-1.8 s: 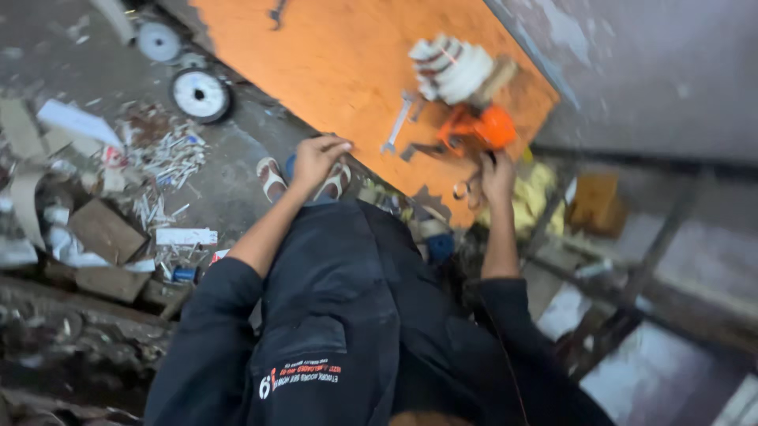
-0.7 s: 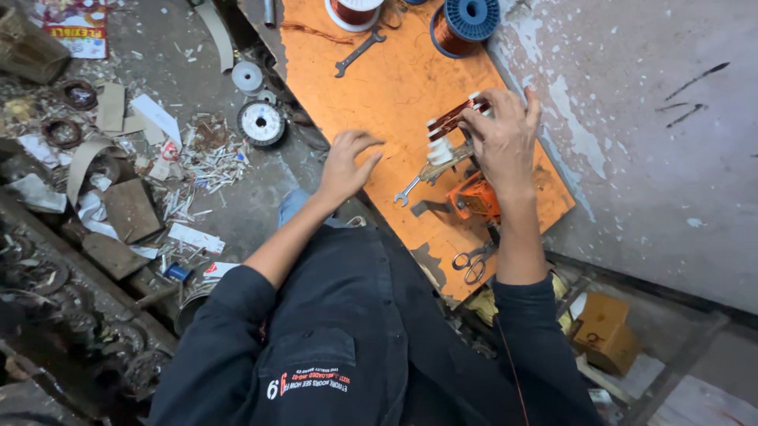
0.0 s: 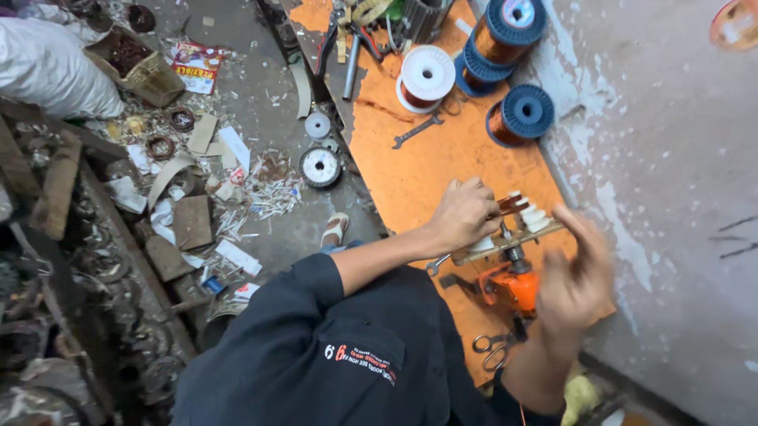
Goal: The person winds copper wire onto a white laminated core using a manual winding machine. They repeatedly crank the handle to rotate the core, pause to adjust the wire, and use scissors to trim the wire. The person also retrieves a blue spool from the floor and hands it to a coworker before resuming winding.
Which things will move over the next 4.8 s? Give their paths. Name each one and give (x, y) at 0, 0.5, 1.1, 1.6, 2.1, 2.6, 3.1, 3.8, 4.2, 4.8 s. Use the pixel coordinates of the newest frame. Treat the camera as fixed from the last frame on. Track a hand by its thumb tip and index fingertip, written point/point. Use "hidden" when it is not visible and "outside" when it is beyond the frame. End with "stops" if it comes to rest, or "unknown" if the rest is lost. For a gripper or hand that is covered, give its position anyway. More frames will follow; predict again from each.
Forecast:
white stepped winding core with copper coils: (512, 222) (513, 236) (514, 231) (507, 232) (499, 220) (496, 226) (506, 224) (513, 226) stops
left hand: (496, 224)/(493, 219) (494, 234)/(495, 226) (505, 236)/(500, 229) (492, 238)/(506, 225) (489, 247)/(484, 236) (479, 232)/(501, 225) (487, 217)/(496, 213) (491, 225)/(514, 220) (475, 211)/(501, 215) (489, 209)/(513, 204)
right hand: (547, 234)/(560, 215) outside (525, 233)/(522, 212) (521, 230)/(512, 215) (518, 221)/(516, 216) (513, 227)/(505, 214) (514, 223)/(521, 208) (485, 227)/(491, 231) (523, 244)/(541, 228) (502, 225)/(511, 216)

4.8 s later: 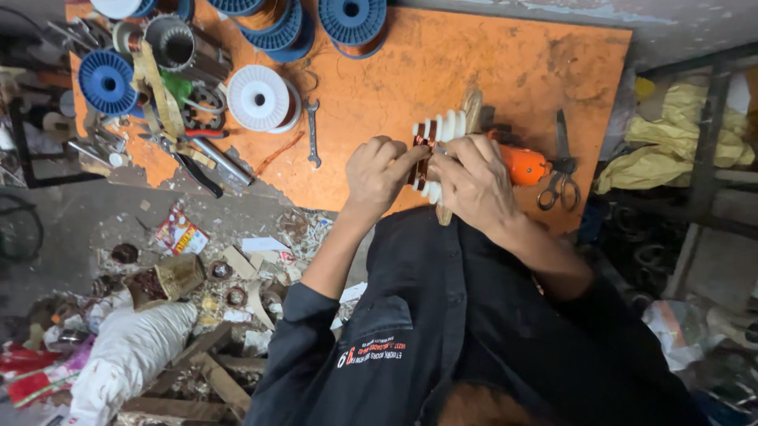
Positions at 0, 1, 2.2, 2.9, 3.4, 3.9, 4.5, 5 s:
metal scissors: (560, 169) (564, 165) (499, 210) (490, 198) (487, 196) (482, 196) (571, 193) (573, 140)
thin copper wire strand: (432, 150) (427, 157) (422, 171) (422, 170) (423, 169) (425, 168) (412, 181) hidden
left hand: (415, 162)/(423, 144) (428, 170)/(419, 153) (419, 180)/(412, 174) (420, 177)/(414, 173) (420, 178)/(415, 173) (422, 177)/(417, 173) (408, 186)/(407, 178) outside
right hand: (436, 167)/(431, 156) (549, 192)/(565, 172) (513, 246)/(500, 202) (505, 233)/(495, 190) (502, 232)/(491, 188) (494, 230)/(485, 184) (578, 216)/(567, 186) (564, 158)/(584, 115)

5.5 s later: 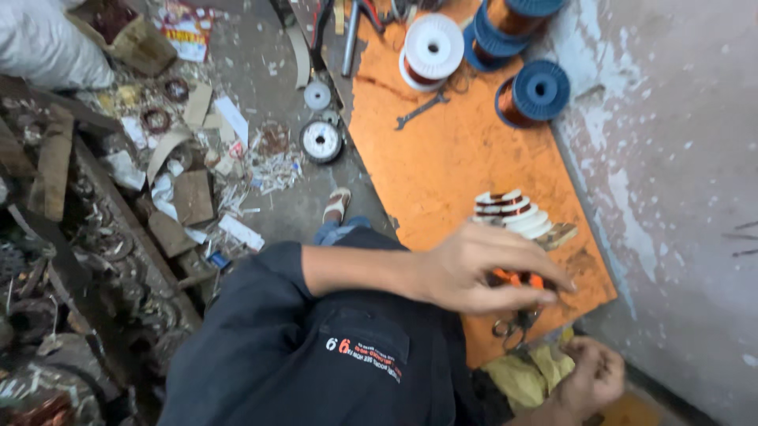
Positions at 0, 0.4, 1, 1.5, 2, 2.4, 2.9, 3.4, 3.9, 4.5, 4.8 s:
orange winding machine crank handle: (530, 321) (530, 321) (530, 321) (530, 321) (513, 314) (506, 307) (502, 320) (564, 319) (508, 325) (506, 317) (571, 312)
thin copper wire strand: hidden hidden (482, 215) (477, 220) (458, 234) (448, 234) (439, 236) (432, 233) stops
left hand: (545, 310)/(559, 294) (559, 390)/(565, 389) (473, 218)/(476, 207) (475, 218)/(464, 179) (453, 232)/(455, 232) (446, 233)/(445, 235) (437, 236)/(436, 238) (430, 233)/(429, 235) stops
right hand: (577, 341)/(592, 335) (446, 297)/(452, 280) (517, 324)/(511, 324) (564, 340)/(555, 336) (500, 313)/(517, 305) (494, 300)/(509, 303) (476, 327)/(489, 338) (584, 322)/(589, 332) (481, 347)/(495, 336) (485, 332)/(492, 326) (585, 328)/(600, 317)

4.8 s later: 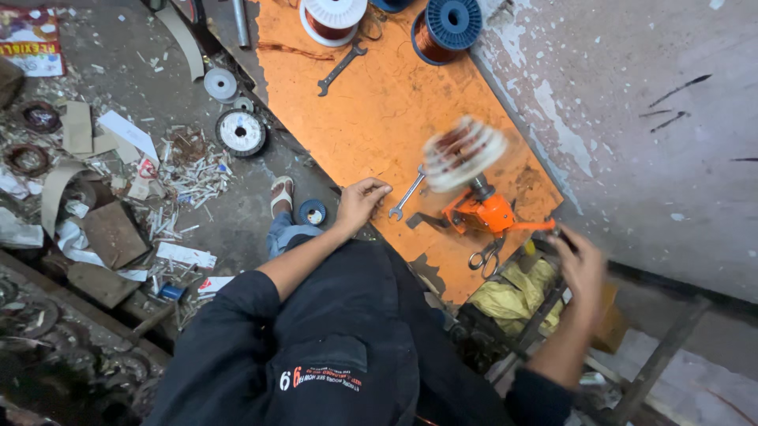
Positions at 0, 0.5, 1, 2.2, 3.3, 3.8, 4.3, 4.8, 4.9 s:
orange winding machine crank handle: (533, 226) (525, 245) (509, 253) (523, 215) (494, 236) (515, 222) (530, 235) (508, 228) (490, 233)
thin copper wire strand: (391, 188) (393, 187) (395, 187) (396, 186) (396, 185) (397, 186) (404, 183) stops
left hand: (388, 189)/(388, 192) (390, 188)/(390, 191) (391, 187)/(392, 190) (391, 187)/(393, 189) (392, 186)/(393, 189) (393, 187)/(394, 189) (399, 184)/(401, 186) (401, 183)/(403, 184) (405, 183)/(408, 183)
right hand: (548, 236)/(557, 223) (541, 271)/(550, 253) (526, 286)/(527, 269) (522, 220)/(526, 211) (487, 228)/(491, 221) (511, 217)/(514, 204) (550, 255)/(561, 241) (498, 221)/(498, 215) (482, 226)/(486, 220)

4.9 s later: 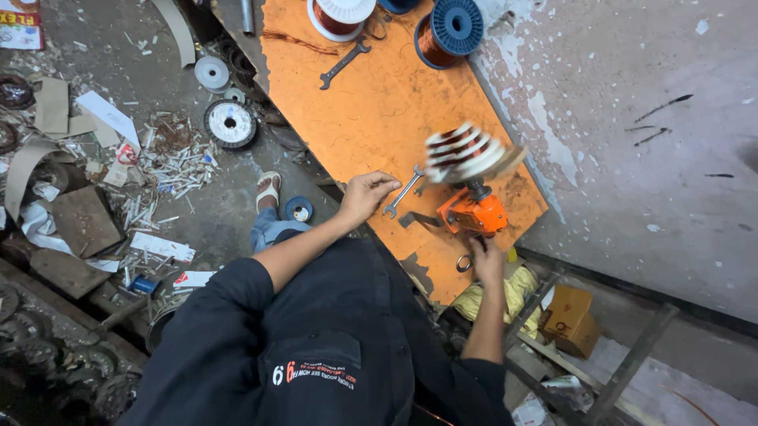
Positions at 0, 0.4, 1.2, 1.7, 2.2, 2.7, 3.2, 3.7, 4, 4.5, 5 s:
white stepped winding core with copper coils: (467, 154) (462, 158) (456, 166) (456, 166) (456, 172) (473, 169) (471, 165) (459, 160) (443, 154) (461, 136) (458, 140)
orange winding machine crank handle: (477, 239) (476, 240) (552, 229) hidden hidden hidden hidden hidden hidden hidden hidden
left hand: (397, 184)/(399, 184) (405, 189)/(406, 191) (361, 179)/(361, 172) (458, 162)/(463, 152) (455, 159)/(469, 148) (456, 160)/(469, 143) (457, 170)/(463, 155) (448, 187)/(454, 176) (451, 187)/(446, 186) (458, 169)/(453, 165) (453, 165)/(454, 161)
right hand: (470, 232)/(474, 226) (466, 239)/(478, 227) outside (573, 398)/(554, 396) (519, 240)/(524, 241) (503, 173)/(506, 162) (490, 169)/(485, 151) (480, 171)/(469, 148) (478, 157)/(473, 153) (473, 145)/(461, 130) (478, 156)/(457, 138)

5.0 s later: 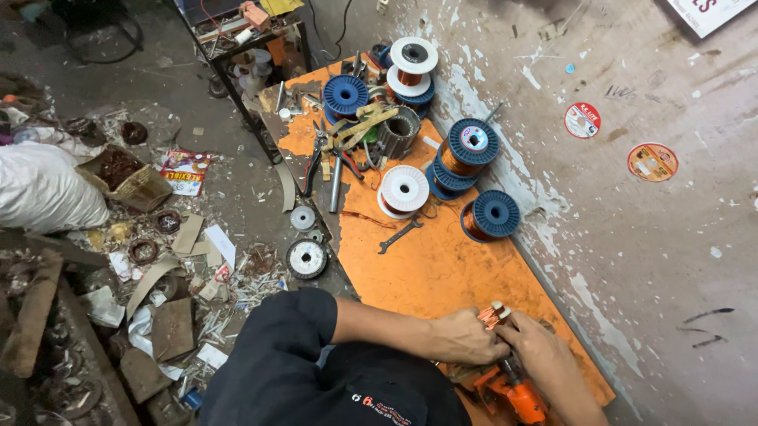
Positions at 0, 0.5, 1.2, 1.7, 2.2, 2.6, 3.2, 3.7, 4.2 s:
white stepped winding core with copper coils: (497, 322) (494, 332) (493, 349) (492, 346) (493, 341) (493, 338) (495, 340) (499, 339) (502, 339)
left hand: (489, 349)/(490, 345) (478, 353)/(492, 353) (479, 346)/(495, 340) (487, 349)/(497, 345) (465, 355)/(487, 354) (462, 346)/(488, 344) (482, 339)/(502, 338) (478, 352)/(488, 341) (475, 354)/(495, 351)
right hand: (514, 346)/(493, 323) (514, 355)/(494, 327) (489, 372)/(491, 360) (475, 356)/(485, 357) (482, 364)/(484, 355) (498, 351)/(502, 337) (491, 352)/(498, 351) (495, 363)/(503, 358) (517, 383)/(522, 377)

